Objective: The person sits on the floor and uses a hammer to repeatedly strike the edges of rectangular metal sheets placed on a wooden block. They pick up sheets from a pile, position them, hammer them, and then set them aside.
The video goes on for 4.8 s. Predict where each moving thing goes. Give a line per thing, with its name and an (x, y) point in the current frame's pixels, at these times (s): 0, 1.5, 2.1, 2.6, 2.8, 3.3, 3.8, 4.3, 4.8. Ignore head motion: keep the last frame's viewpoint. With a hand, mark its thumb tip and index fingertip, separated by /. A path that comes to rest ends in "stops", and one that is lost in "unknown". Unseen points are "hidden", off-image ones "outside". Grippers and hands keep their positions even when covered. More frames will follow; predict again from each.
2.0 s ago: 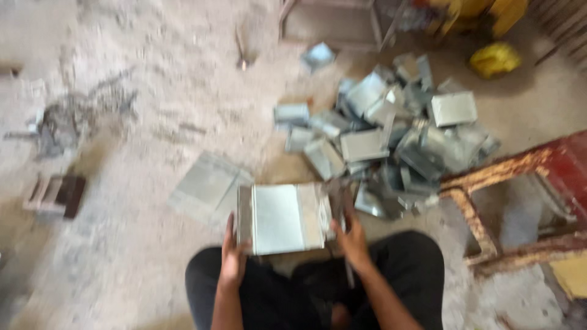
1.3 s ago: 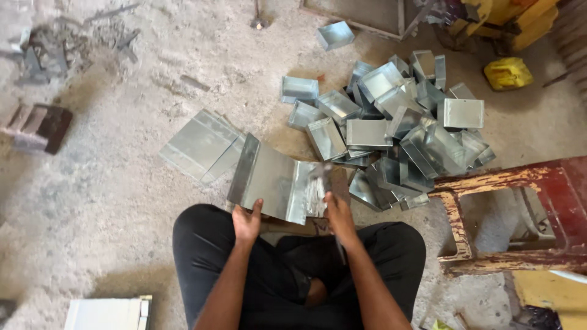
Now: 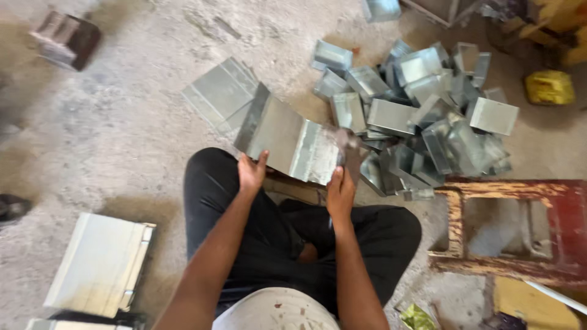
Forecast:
metal hammer: (341, 167) (352, 204) (351, 197) (350, 202) (350, 202) (359, 187) (384, 156) (475, 156) (482, 135)
creased rectangular metal sheet: (275, 134) (272, 131) (289, 147) (291, 150) (293, 151) (293, 155) (296, 152) stops
left hand: (269, 150)/(262, 150) (263, 146)/(256, 142) (301, 183)/(318, 169) (306, 140)/(309, 132) (304, 137)/(296, 121) (304, 144)/(301, 123) (310, 142)/(306, 122) stops
right hand: (338, 168)/(333, 175) (355, 197)/(348, 208) (354, 191)/(349, 204) (352, 195)/(344, 205) (353, 198)/(347, 208) (360, 186)/(353, 191) (369, 160)/(364, 164) (444, 160)/(424, 142) (470, 155)/(432, 152)

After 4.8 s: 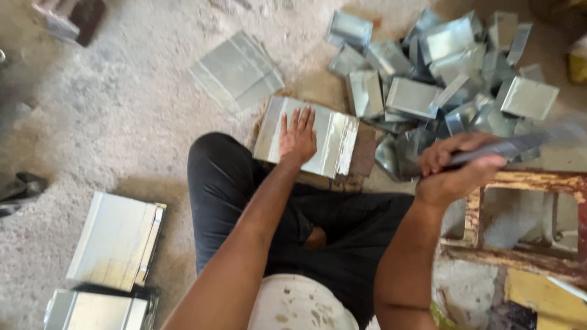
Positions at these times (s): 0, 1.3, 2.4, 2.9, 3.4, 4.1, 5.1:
metal hammer: (509, 147) (514, 221) (516, 195) (383, 153) (345, 171) (352, 172) (439, 222)
creased rectangular metal sheet: (301, 137) (298, 137) (302, 135) (305, 132) (306, 128) stops
left hand: (314, 132)/(312, 110) (307, 131)/(305, 109) (313, 127)/(309, 106) (314, 125)/(311, 103) (305, 129)/(312, 103) stops
right hand: (492, 168)/(447, 159) (491, 228)/(457, 198) (486, 202)/(466, 195) (382, 180)/(371, 186) (356, 194)/(356, 198) (357, 198)/(354, 203) (390, 228)/(389, 219)

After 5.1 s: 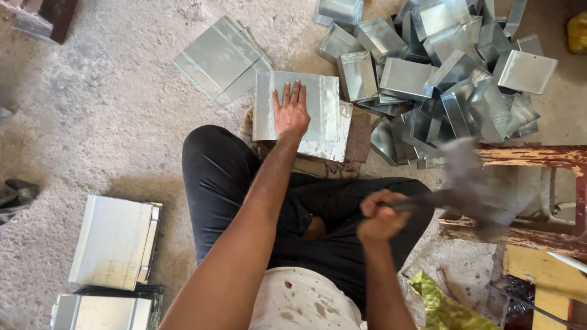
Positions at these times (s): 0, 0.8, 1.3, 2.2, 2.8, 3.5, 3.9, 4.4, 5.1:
metal hammer: (431, 199) (337, 150) (346, 153) (355, 146) (367, 120) (401, 125) (387, 123) (357, 137) (362, 145)
creased rectangular metal sheet: (296, 106) (297, 114) (294, 116) (296, 123) (296, 126) (296, 121) (299, 119) (297, 114) (297, 104)
left hand: (296, 108)/(302, 84) (300, 115)/(304, 90) (298, 117)/(302, 92) (298, 125)/(302, 99) (301, 125)/(302, 100) (301, 121)/(304, 97) (302, 119)/(304, 93) (302, 113)/(303, 89) (301, 104)/(301, 80)
right hand: (383, 208)/(382, 199) (347, 172)/(353, 167) (349, 175)/(351, 178) (356, 161)/(358, 158) (366, 146)/(369, 144) (377, 152)/(375, 155) (370, 152)/(372, 153) (359, 152)/(361, 155) (361, 163)/(364, 165)

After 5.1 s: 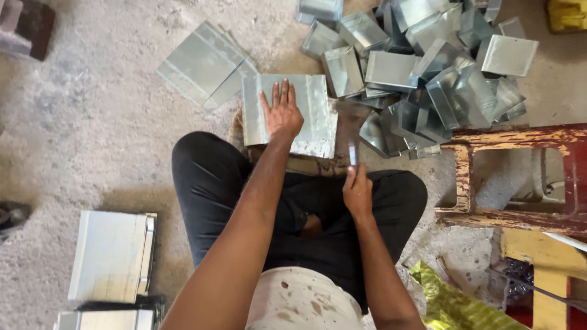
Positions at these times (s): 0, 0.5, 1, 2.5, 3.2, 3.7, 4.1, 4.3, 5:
metal hammer: (352, 147) (388, 159) (330, 167) (345, 160) (347, 152) (347, 167) (348, 160) (352, 159) (502, 214)
creased rectangular metal sheet: (286, 108) (274, 97) (275, 99) (273, 98) (261, 89) (270, 123) (274, 118) (276, 116) (280, 122)
left hand: (290, 108)/(289, 83) (284, 100)/(281, 76) (286, 101)/(279, 75) (304, 106)/(293, 75) (254, 104)/(245, 110) (282, 110)/(279, 100) (290, 103)/(285, 83) (292, 103)/(286, 82) (294, 114)/(289, 91)
right hand: (352, 165)/(355, 166) (361, 189)/(354, 189) (336, 190)/(332, 195) (327, 177)/(344, 167) (334, 168)/(334, 169) (341, 174)/(337, 184) (335, 181)/(333, 188) (338, 182)/(333, 189) (467, 220)/(447, 186)

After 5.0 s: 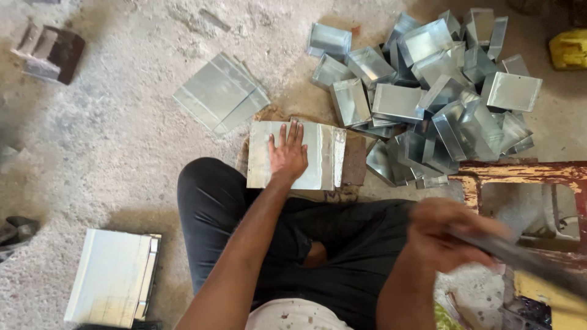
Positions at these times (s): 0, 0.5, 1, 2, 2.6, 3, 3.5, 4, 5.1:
metal hammer: (514, 255) (366, 139) (338, 158) (489, 179) (474, 151) (340, 162) (435, 199) (517, 233) (390, 159)
creased rectangular metal sheet: (292, 155) (291, 151) (290, 150) (295, 154) (294, 147) (295, 144) (295, 145) (295, 143) (292, 133)
left hand: (305, 148)/(300, 126) (303, 140)/(299, 118) (303, 143)/(299, 122) (306, 148)/(304, 127) (303, 148)/(301, 128) (304, 142)/(302, 123) (304, 144)/(303, 124) (302, 143)/(302, 121) (300, 138)/(301, 114)
right hand: (478, 259)/(456, 224) (370, 165)/(361, 175) (344, 166)/(340, 177) (465, 197)/(432, 185) (437, 189)/(413, 186) (345, 184)/(346, 187) (385, 205)/(380, 199) (476, 234)/(449, 210) (387, 209)/(377, 209)

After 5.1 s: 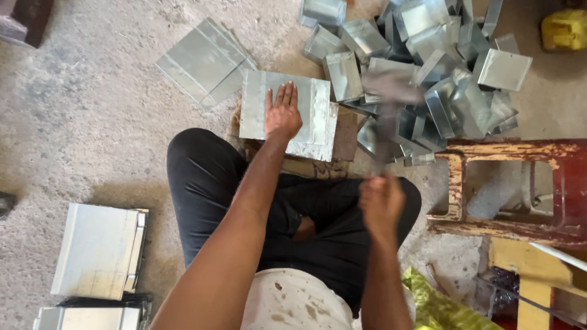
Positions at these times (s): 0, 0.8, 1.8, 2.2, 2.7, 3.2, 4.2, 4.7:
metal hammer: (385, 133) (490, 182) (401, 160) (357, 167) (336, 164) (401, 157) (342, 111) (355, 103)
creased rectangular metal sheet: (285, 106) (286, 107) (289, 105) (289, 108) (286, 105) (288, 120) stops
left hand: (293, 111)/(294, 86) (294, 110)/(294, 86) (296, 107)/(297, 83) (294, 108)/(296, 84) (293, 107)/(294, 83) (297, 123)/(297, 98) (299, 124)/(297, 100) (306, 115)/(303, 91)
right hand: (380, 184)/(369, 183) (435, 198)/(416, 187) (375, 195)/(368, 198) (358, 195)/(356, 200) (338, 197)/(334, 202) (386, 166)/(381, 155) (339, 116)/(342, 122) (359, 108)/(354, 121)

